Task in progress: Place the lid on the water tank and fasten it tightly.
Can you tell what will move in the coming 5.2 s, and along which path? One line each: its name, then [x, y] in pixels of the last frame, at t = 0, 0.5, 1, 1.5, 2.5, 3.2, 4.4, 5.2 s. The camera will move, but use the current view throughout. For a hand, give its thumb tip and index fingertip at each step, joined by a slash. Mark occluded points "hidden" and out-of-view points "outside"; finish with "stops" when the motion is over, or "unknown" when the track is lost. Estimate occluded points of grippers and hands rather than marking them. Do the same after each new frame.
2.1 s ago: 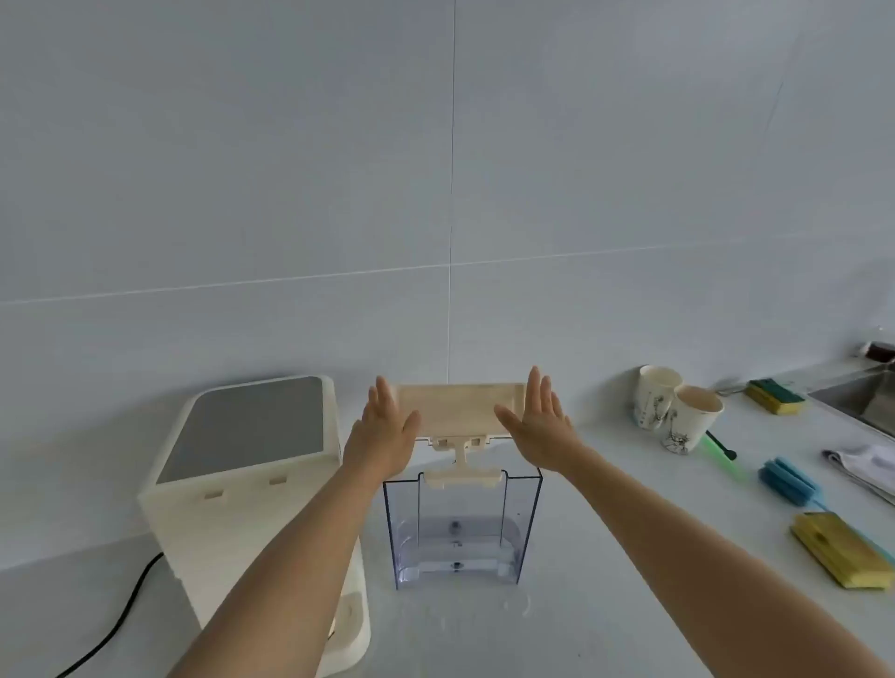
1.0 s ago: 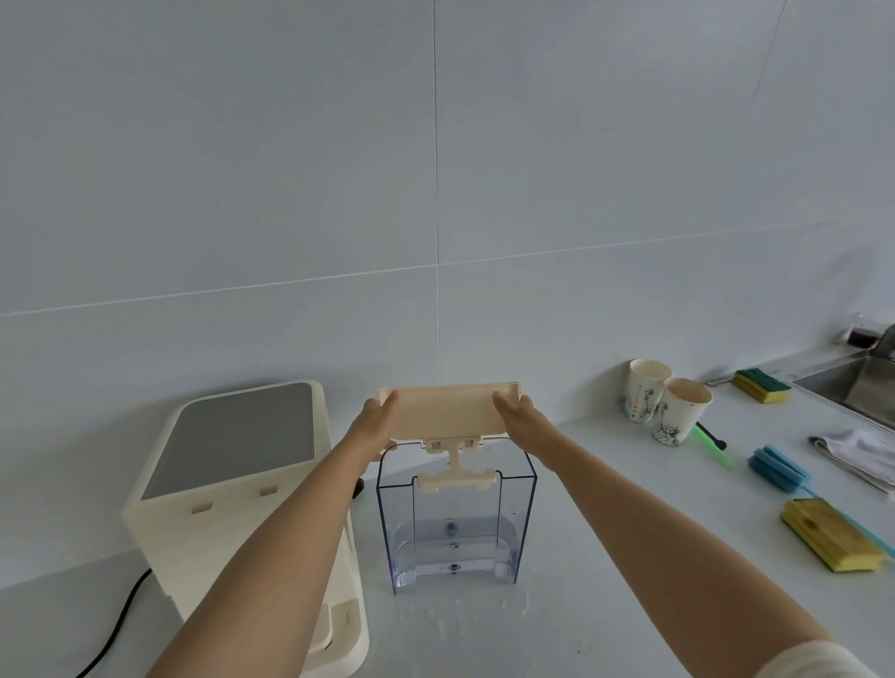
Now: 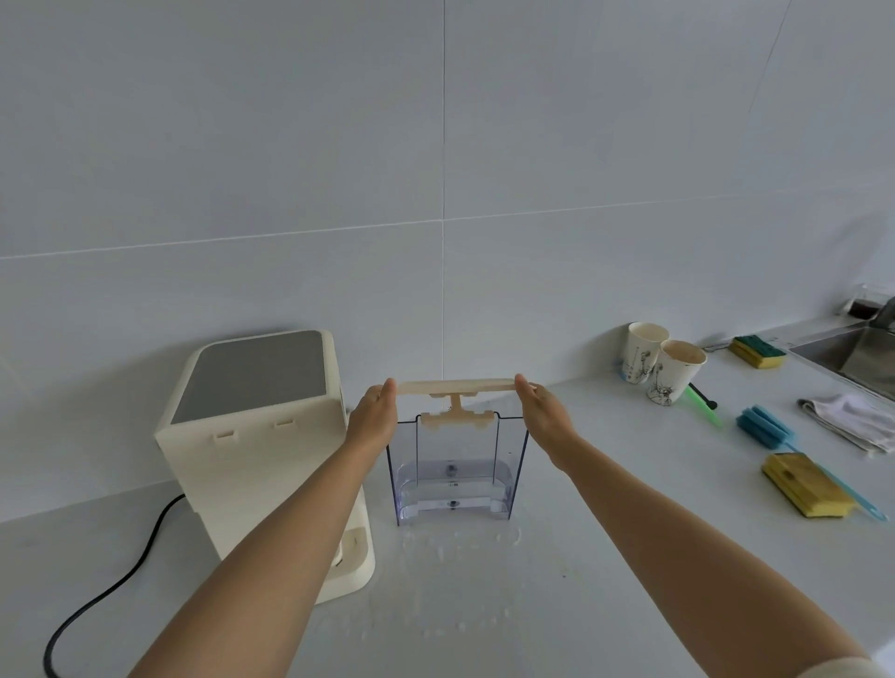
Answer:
clear plastic water tank: [456, 464] [456, 464] [456, 464] [456, 464] [464, 481] [450, 499] [450, 497] [483, 483]
cream water tank lid: [454, 387] [456, 400] [454, 401] [453, 402] [462, 414] [450, 423] [452, 413] [479, 420]
left hand: [388, 379]/[388, 388] [386, 412]/[399, 425] [395, 404]/[384, 424] [422, 396]/[389, 440] [419, 396]/[421, 404] [430, 378]/[435, 378] [486, 456]/[437, 429] [451, 456]/[431, 412]
right hand: [521, 373]/[517, 388] [526, 404]/[521, 421] [513, 391]/[535, 395] [482, 379]/[500, 369] [486, 426]/[511, 432] [457, 432]/[489, 458] [432, 390]/[421, 386] [501, 409]/[506, 386]

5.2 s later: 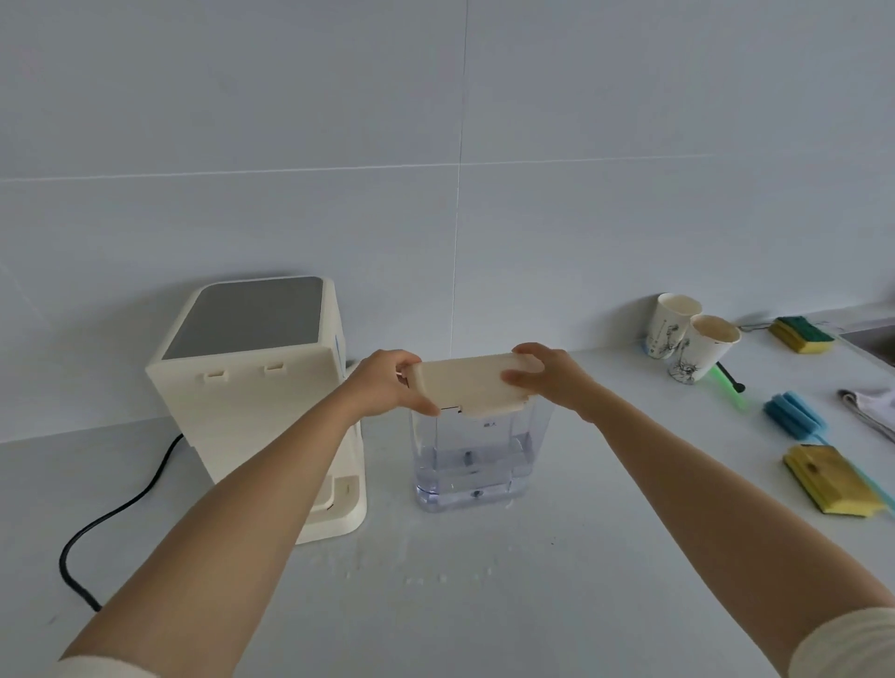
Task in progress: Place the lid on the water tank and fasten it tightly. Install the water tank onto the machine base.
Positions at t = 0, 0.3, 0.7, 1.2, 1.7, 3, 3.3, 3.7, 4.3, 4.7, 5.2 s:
clear plastic water tank: [477, 446] [485, 454] [486, 457] [486, 455] [485, 456] [265, 391] [236, 391] [243, 401] [243, 419] [250, 442] [257, 457]
cream water tank lid: [475, 382] [486, 388] [493, 390] [494, 389] [494, 391] [254, 282] [221, 287] [230, 301] [230, 332] [242, 357] [251, 377]
left hand: [440, 416]/[426, 370] [437, 410]/[438, 367] [449, 435]/[432, 364] [461, 459]/[433, 397] [460, 460]/[439, 409] [217, 395]/[193, 365] [191, 398]/[144, 355] [185, 413]/[177, 380] [187, 440]/[188, 389] [201, 456]/[203, 406] [213, 470]/[212, 422]
right hand: [499, 373]/[509, 350] [516, 383]/[531, 359] [522, 418]/[569, 357] [511, 464]/[556, 403] [513, 469]/[545, 414] [319, 387]/[322, 343] [277, 384]/[307, 335] [275, 398]/[302, 353] [277, 421]/[307, 366] [281, 441]/[311, 379] [285, 456]/[315, 394]

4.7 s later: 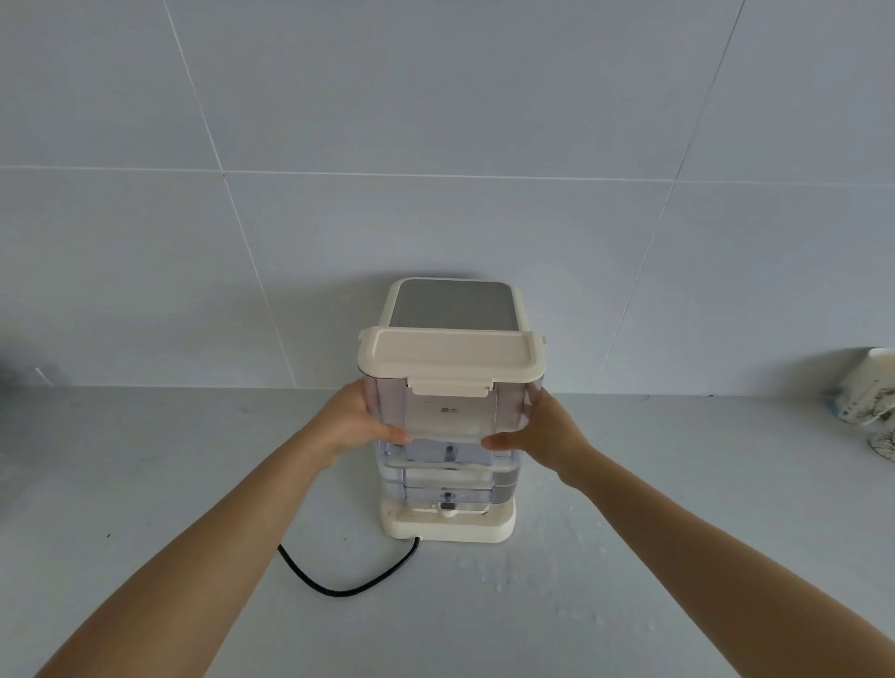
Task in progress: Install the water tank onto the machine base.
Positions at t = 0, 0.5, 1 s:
cream water tank lid: [450, 355] [451, 375] [451, 377]

